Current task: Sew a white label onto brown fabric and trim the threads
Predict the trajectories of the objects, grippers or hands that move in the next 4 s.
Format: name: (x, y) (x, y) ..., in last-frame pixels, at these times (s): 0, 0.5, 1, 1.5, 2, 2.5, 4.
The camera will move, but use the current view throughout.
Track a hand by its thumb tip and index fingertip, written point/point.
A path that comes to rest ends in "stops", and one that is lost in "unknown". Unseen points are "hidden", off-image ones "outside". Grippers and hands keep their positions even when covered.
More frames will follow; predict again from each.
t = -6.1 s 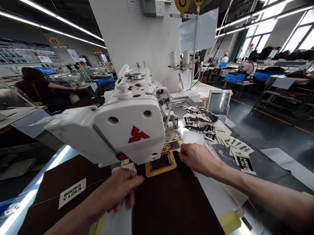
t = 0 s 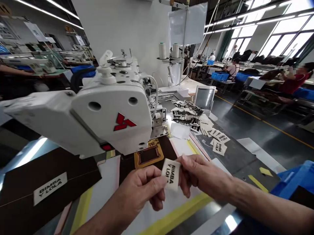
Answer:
brown fabric panel: (146, 163) (147, 169) (150, 169) (147, 172) (146, 174) (145, 173) (148, 177)
white BIMBA Y LOLA label: (171, 174) (155, 163) (148, 154) (148, 156) stops
left hand: (171, 174)/(165, 191) (137, 187)/(144, 177) (145, 182)/(145, 161) (145, 182)/(146, 160) (136, 180)/(141, 159) (135, 182)/(140, 160) (138, 185)/(143, 162)
right hand: (179, 161)/(176, 184) (162, 163)/(164, 166) (153, 148)/(152, 150) (152, 169)/(151, 161) (150, 178)/(146, 161) (149, 178)/(146, 162) (152, 176)/(146, 161)

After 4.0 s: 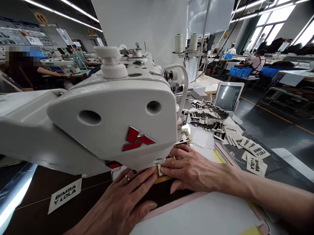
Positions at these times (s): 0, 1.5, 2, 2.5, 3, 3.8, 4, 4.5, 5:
brown fabric panel: (162, 189) (158, 187) (156, 177) (158, 176) (144, 197) (143, 198) (143, 199) (140, 199) (143, 198)
white BIMBA Y LOLA label: (161, 170) (161, 168) (161, 165) (161, 162) (150, 173) stops
left hand: (152, 204)/(158, 175) (143, 195)/(152, 174) (142, 188)/(149, 169) (141, 192)/(148, 170) (112, 221)/(125, 194) (132, 188)/(142, 177) (129, 186)/(139, 175) (121, 188)/(130, 175) (128, 188)/(138, 177)
right hand: (169, 197)/(161, 174) (167, 189)/(160, 171) (166, 176)/(160, 164) (171, 174)/(164, 161) (169, 195)/(159, 178) (165, 205)/(154, 187) stops

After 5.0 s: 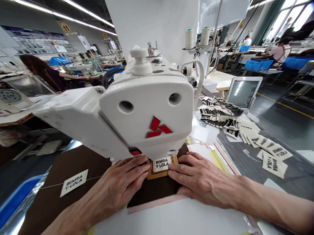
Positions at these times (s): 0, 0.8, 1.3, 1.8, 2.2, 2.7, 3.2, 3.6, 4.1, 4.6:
brown fabric panel: (157, 184) (167, 182) (168, 182) (168, 181) (169, 179) (169, 179) (173, 175) (173, 176) (173, 177) (172, 165)
left hand: (143, 175)/(152, 166) (161, 177)/(170, 161) (159, 180)/(170, 163) (160, 178)/(170, 164) (160, 181)/(169, 165) (162, 180)/(169, 162) (162, 180)/(170, 164) (161, 180)/(171, 165) (161, 179)/(170, 165) (160, 171)/(169, 154)
right hand: (177, 190)/(166, 175) (176, 190)/(170, 176) (175, 191)/(169, 174) (179, 190)/(171, 176) (179, 188)/(172, 176) (178, 188)/(171, 176) (190, 178)/(184, 168) (191, 174)/(185, 167) (191, 173)/(185, 166) (191, 168)/(185, 160)

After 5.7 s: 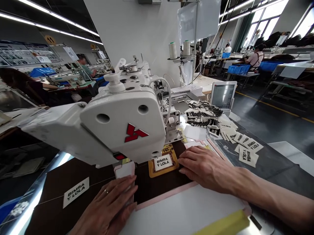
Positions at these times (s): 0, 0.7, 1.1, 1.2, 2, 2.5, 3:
brown fabric panel: (159, 180) (162, 179) outside (158, 230) outside stops
white BIMBA Y LOLA label: (163, 162) (163, 170) outside outside outside stops
left hand: (128, 206)/(137, 187) (143, 194)/(149, 197) outside outside outside outside outside
right hand: (181, 170)/(180, 168) (182, 180)/(186, 186) outside outside outside (153, 228)/outside (152, 229)/outside

